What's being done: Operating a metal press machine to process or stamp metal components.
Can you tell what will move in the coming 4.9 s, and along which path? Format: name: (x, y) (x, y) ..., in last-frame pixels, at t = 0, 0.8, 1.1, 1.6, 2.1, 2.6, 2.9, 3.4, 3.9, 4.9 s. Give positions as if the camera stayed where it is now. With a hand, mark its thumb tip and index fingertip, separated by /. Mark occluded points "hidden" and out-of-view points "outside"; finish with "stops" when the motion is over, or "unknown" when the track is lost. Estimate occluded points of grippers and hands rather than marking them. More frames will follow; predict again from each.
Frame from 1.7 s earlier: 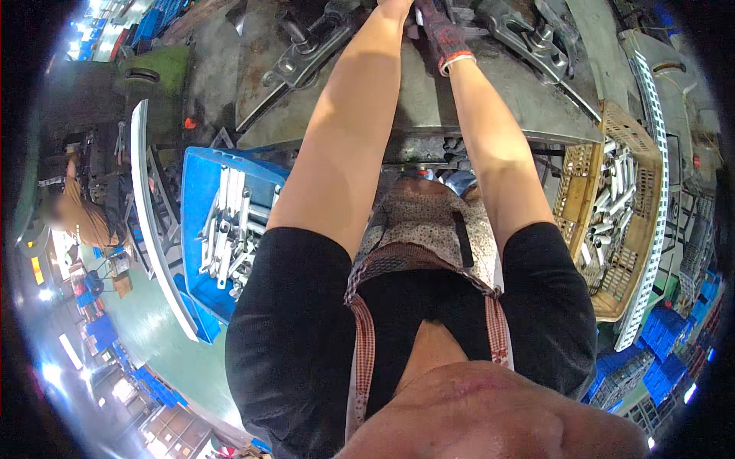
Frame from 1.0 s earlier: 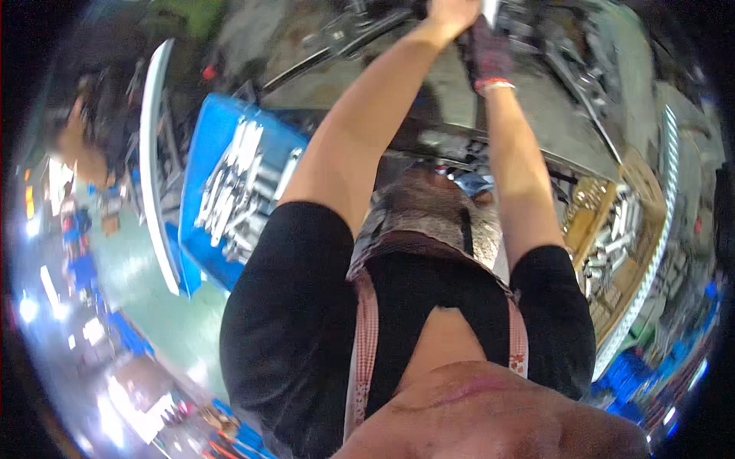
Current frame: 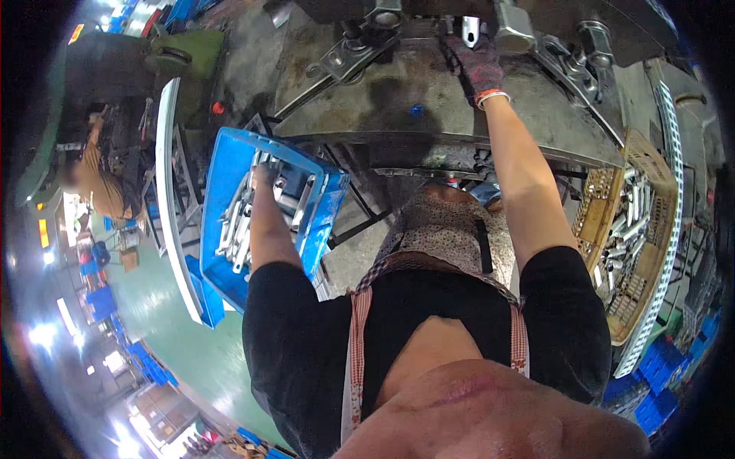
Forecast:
silver metal handle: (471, 29) (592, 40) hidden hidden hidden hidden hidden hidden hidden hidden
silver metal handle: (263, 161) (467, 20) (471, 23) (472, 16) (472, 8) (473, 8) (471, 25) (471, 25) (471, 25) hidden
silver metal handle: hidden hidden hidden hidden hidden hidden hidden hidden (238, 188) (459, 23)
left hand: (280, 170)/(270, 166) outside/(464, 0) outside outside outside outside/(459, 1) (399, 17)/(394, 12) (309, 201)/(300, 196) (226, 192)/(228, 180) outside
right hand: (451, 39)/(464, 38) (609, 54)/(593, 42) (545, 69)/(532, 71) (463, 10)/(448, 8) (464, 24)/(459, 16) (462, 30)/(454, 21) (451, 48)/(448, 50) (461, 49)/(460, 50) (449, 53)/(449, 48) (615, 105)/(605, 103)

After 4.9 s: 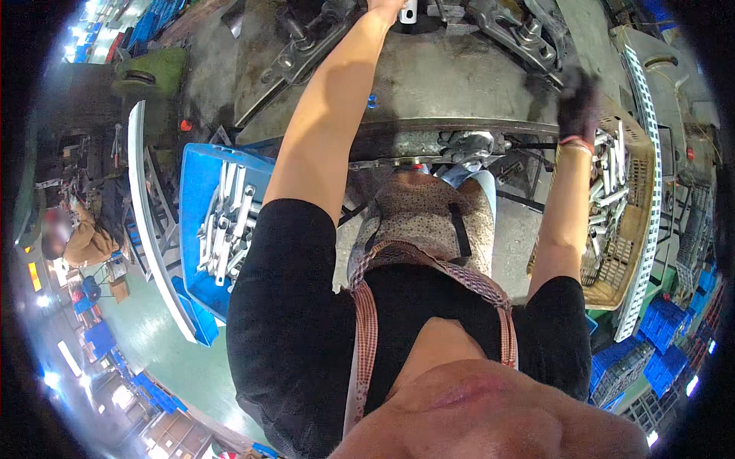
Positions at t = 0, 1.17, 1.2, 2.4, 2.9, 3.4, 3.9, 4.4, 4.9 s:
silver metal handle: (409, 9) hidden hidden (417, 10) (415, 4) (543, 1) hidden hidden hidden
silver metal handle: hidden hidden hidden hidden (212, 192) (242, 204) (200, 168) (378, 43) (415, 55)
left hand: outside outside outside (266, 198)/(244, 190) (223, 188)/(186, 190) (253, 205)/(251, 207) (211, 171)/(206, 178) (378, 41)/(384, 40) (370, 41)/(386, 47)
right hand: (578, 72)/(567, 71) (407, 15)/(409, 6) (407, 18)/(410, 10) (417, 42)/(412, 45) (413, 19)/(405, 20) (552, 13)/(541, 6) (609, 132)/(600, 121) (429, 78)/(412, 83) (437, 72)/(447, 56)

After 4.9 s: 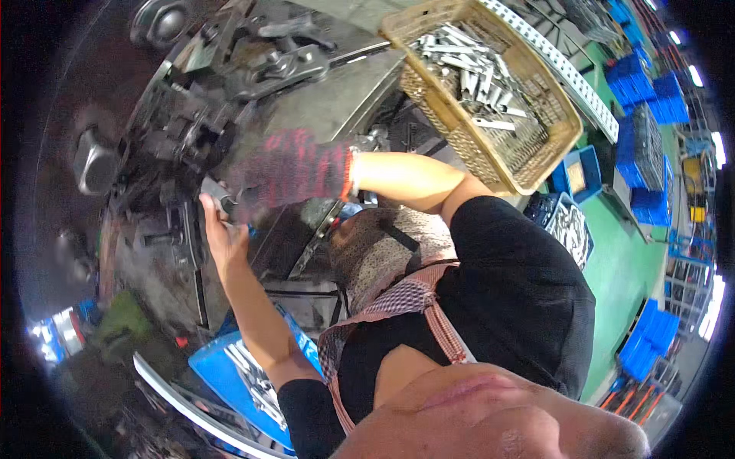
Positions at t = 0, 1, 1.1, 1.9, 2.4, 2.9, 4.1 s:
silver metal handle: (218, 195) (198, 130) (194, 125) (179, 119) (194, 132) (192, 134) hidden
left hand: (205, 196)/(219, 185) (180, 113)/(195, 121) (178, 113)/(192, 125) (191, 113)/(194, 129) (200, 207)/(179, 203) (274, 342)/(263, 342) (237, 340)/(226, 335)
right hand: (236, 192)/(234, 169) (217, 132)/(226, 143) (209, 132)/(219, 142) (205, 143)/(196, 132) (215, 153)/(220, 151) (235, 171)/(246, 179) (152, 123)/(150, 137)

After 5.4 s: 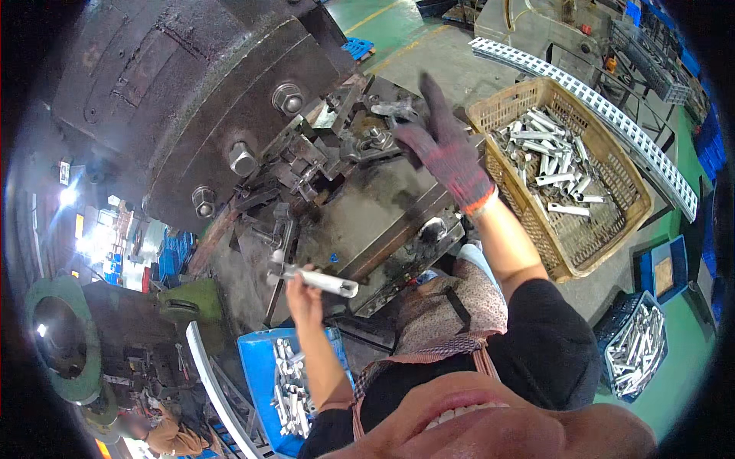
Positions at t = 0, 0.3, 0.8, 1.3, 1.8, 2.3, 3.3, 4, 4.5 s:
silver metal handle: (319, 280) (368, 269) (367, 269) (357, 267) (350, 262) (349, 261) (326, 196) (326, 184) hidden
left hand: (294, 273)/(295, 267) (353, 259)/(351, 247) (347, 258)/(348, 252) (338, 255)/(336, 252) (338, 255)/(337, 251) (328, 263)/(341, 251) (321, 196)/(332, 203) (303, 155)/(311, 170) (305, 156)/(310, 171)
right hand: (407, 134)/(426, 85) (371, 24)/(392, 13) (370, 201)/(372, 188) (379, 288)/(366, 262) (367, 278)/(377, 280) (367, 278)/(373, 278) (359, 213)/(357, 222) (322, 177)/(323, 181) (316, 187)/(312, 176)

